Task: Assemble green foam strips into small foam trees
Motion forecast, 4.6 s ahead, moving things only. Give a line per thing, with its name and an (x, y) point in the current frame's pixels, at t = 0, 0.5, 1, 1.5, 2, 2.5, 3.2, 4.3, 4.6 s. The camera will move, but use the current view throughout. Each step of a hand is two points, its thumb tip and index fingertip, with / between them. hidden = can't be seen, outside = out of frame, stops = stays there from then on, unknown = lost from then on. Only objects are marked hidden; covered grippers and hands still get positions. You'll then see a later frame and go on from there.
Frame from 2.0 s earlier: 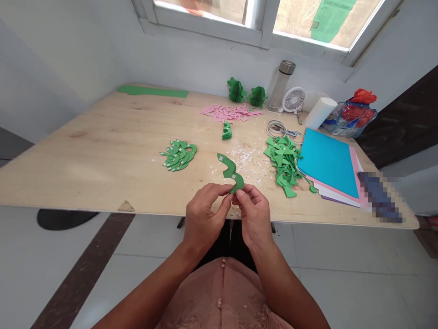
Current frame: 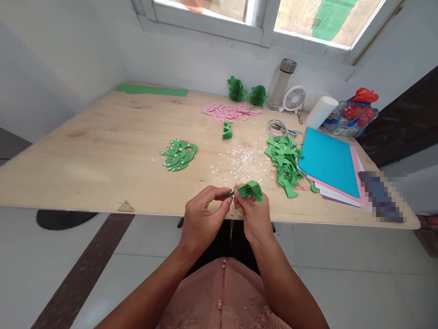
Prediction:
layered green foam tree cutout: (248, 191) (243, 186) (232, 178) (234, 181) (229, 187) (224, 192) (225, 205) (221, 223) (222, 223)
left hand: (230, 199)/(234, 196) (228, 197)/(230, 195) (228, 196)/(228, 195) (232, 198)/(229, 206) (230, 197)/(231, 191) (229, 192)/(223, 198) (228, 197)/(227, 191) (221, 202)/(217, 204) (219, 205)/(217, 201)
right hand: (234, 191)/(237, 193) (232, 189)/(237, 196) (231, 193)/(232, 195) (233, 194)/(233, 197) (230, 197)/(231, 204) (227, 204)/(228, 210) (230, 201)/(228, 205) (225, 219)/(223, 225) (227, 220)/(226, 226)

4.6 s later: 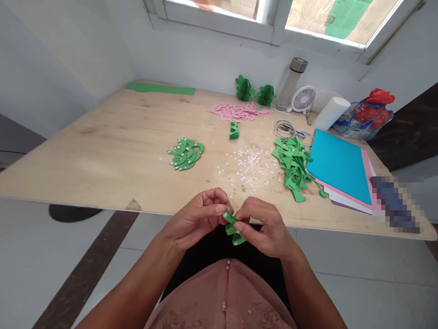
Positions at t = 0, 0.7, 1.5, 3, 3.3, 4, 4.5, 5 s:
layered green foam tree cutout: (232, 228) (237, 231) (240, 225) (233, 210) stops
left hand: (229, 210)/(227, 205) (230, 207)/(227, 210) (231, 205)/(232, 194) (226, 204)/(228, 194) (227, 201)/(223, 195) (220, 202)/(227, 200) (224, 204)/(232, 201) (223, 206)/(232, 203)
right hand: (236, 225)/(236, 231) (237, 221)/(241, 227) (242, 214)/(244, 217) (241, 210)/(238, 215) (238, 212)/(236, 215) (235, 209)/(231, 208) (236, 210)/(229, 209) (236, 211)/(228, 211)

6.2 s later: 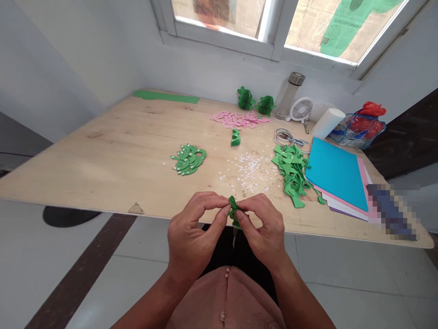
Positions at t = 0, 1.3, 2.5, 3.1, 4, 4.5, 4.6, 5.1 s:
layered green foam tree cutout: (233, 211) (241, 219) (240, 228) (238, 224) (238, 212) (241, 215) (241, 217) (243, 221)
left hand: (225, 208)/(229, 208) (231, 197)/(232, 192) (241, 208)/(243, 203) (241, 207)/(243, 195) (236, 194)/(237, 194) (237, 202)/(231, 205) (237, 204)/(231, 207) (238, 205)/(232, 212)
right hand: (238, 211)/(233, 211) (245, 206)/(246, 202) (242, 209)/(241, 211) (239, 208)/(238, 211) (243, 211)/(239, 212) (239, 218)/(237, 219) (238, 221)/(236, 224) (240, 223)/(237, 226)

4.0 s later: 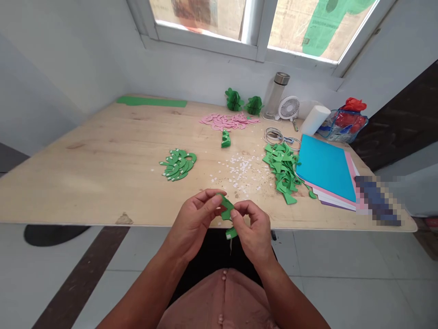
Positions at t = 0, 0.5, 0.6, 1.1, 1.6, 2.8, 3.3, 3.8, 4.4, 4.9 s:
layered green foam tree cutout: (228, 214) (231, 216) (231, 219) (232, 222) (231, 214) (228, 209) (230, 210) (230, 212) (228, 211) (226, 216)
left hand: (224, 196)/(226, 195) (226, 204)/(220, 207) (226, 206)/(220, 209) (227, 206)/(222, 214) (226, 213)/(228, 196) (222, 210)/(218, 193) (222, 206)/(218, 194) (222, 206)/(220, 191) stops
right hand: (234, 212)/(230, 213) (229, 219)/(228, 221) (228, 222)/(227, 225) (230, 224)/(227, 227) (236, 220)/(232, 219) (237, 213)/(237, 209) (238, 210)/(237, 207) (237, 210)/(236, 207) stops

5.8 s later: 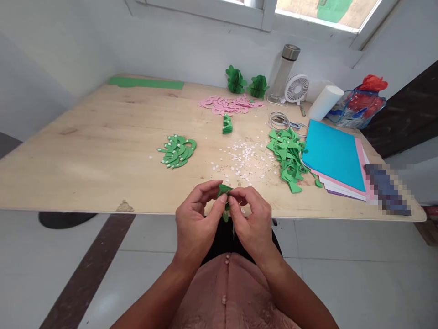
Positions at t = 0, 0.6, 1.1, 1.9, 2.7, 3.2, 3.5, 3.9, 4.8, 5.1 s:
layered green foam tree cutout: (225, 197) (228, 193) (227, 194) (227, 193) (226, 189) (225, 188) (222, 189) (220, 162) (220, 131) (219, 133)
left hand: (228, 197)/(221, 184) (227, 200)/(228, 190) (223, 199)/(225, 190) (223, 196)/(227, 190) (222, 194)/(225, 186) (222, 195)/(225, 187) (221, 184)/(220, 180) (218, 147)/(213, 147) (224, 115)/(220, 117) (222, 118)/(219, 119)
right hand: (233, 200)/(227, 198) (233, 197)/(230, 199) (233, 196)/(230, 199) (233, 196)/(230, 199) (231, 193)/(226, 194) (231, 191)/(228, 195) (231, 186)/(228, 189) (248, 155)/(245, 153) (239, 139)/(235, 137) (240, 136)/(235, 142)

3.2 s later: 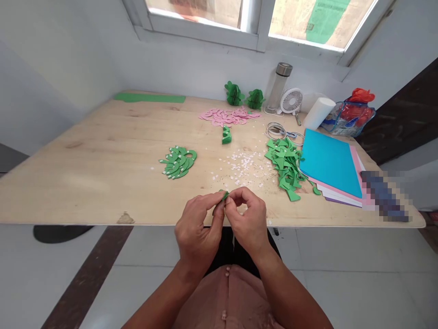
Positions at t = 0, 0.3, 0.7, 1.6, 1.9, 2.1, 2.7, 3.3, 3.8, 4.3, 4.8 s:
layered green foam tree cutout: (224, 198) (221, 199) (219, 173) (219, 143) (218, 145) (220, 147) (227, 143) (222, 138) (229, 142) stops
left hand: (221, 205)/(224, 197) (221, 194)/(219, 190) (217, 158)/(213, 158) (223, 129)/(219, 130) (221, 131)/(218, 131) (222, 131)/(219, 131) (231, 139)/(233, 143) (230, 141)/(229, 140) (233, 147)/(234, 147) stops
right hand: (230, 201)/(227, 205) (230, 196)/(227, 199) (246, 166)/(243, 164) (237, 149)/(234, 148) (238, 147)/(233, 153) (227, 155)/(226, 148) (236, 151)/(238, 142) (237, 149)/(234, 152) (235, 152)/(235, 157) stops

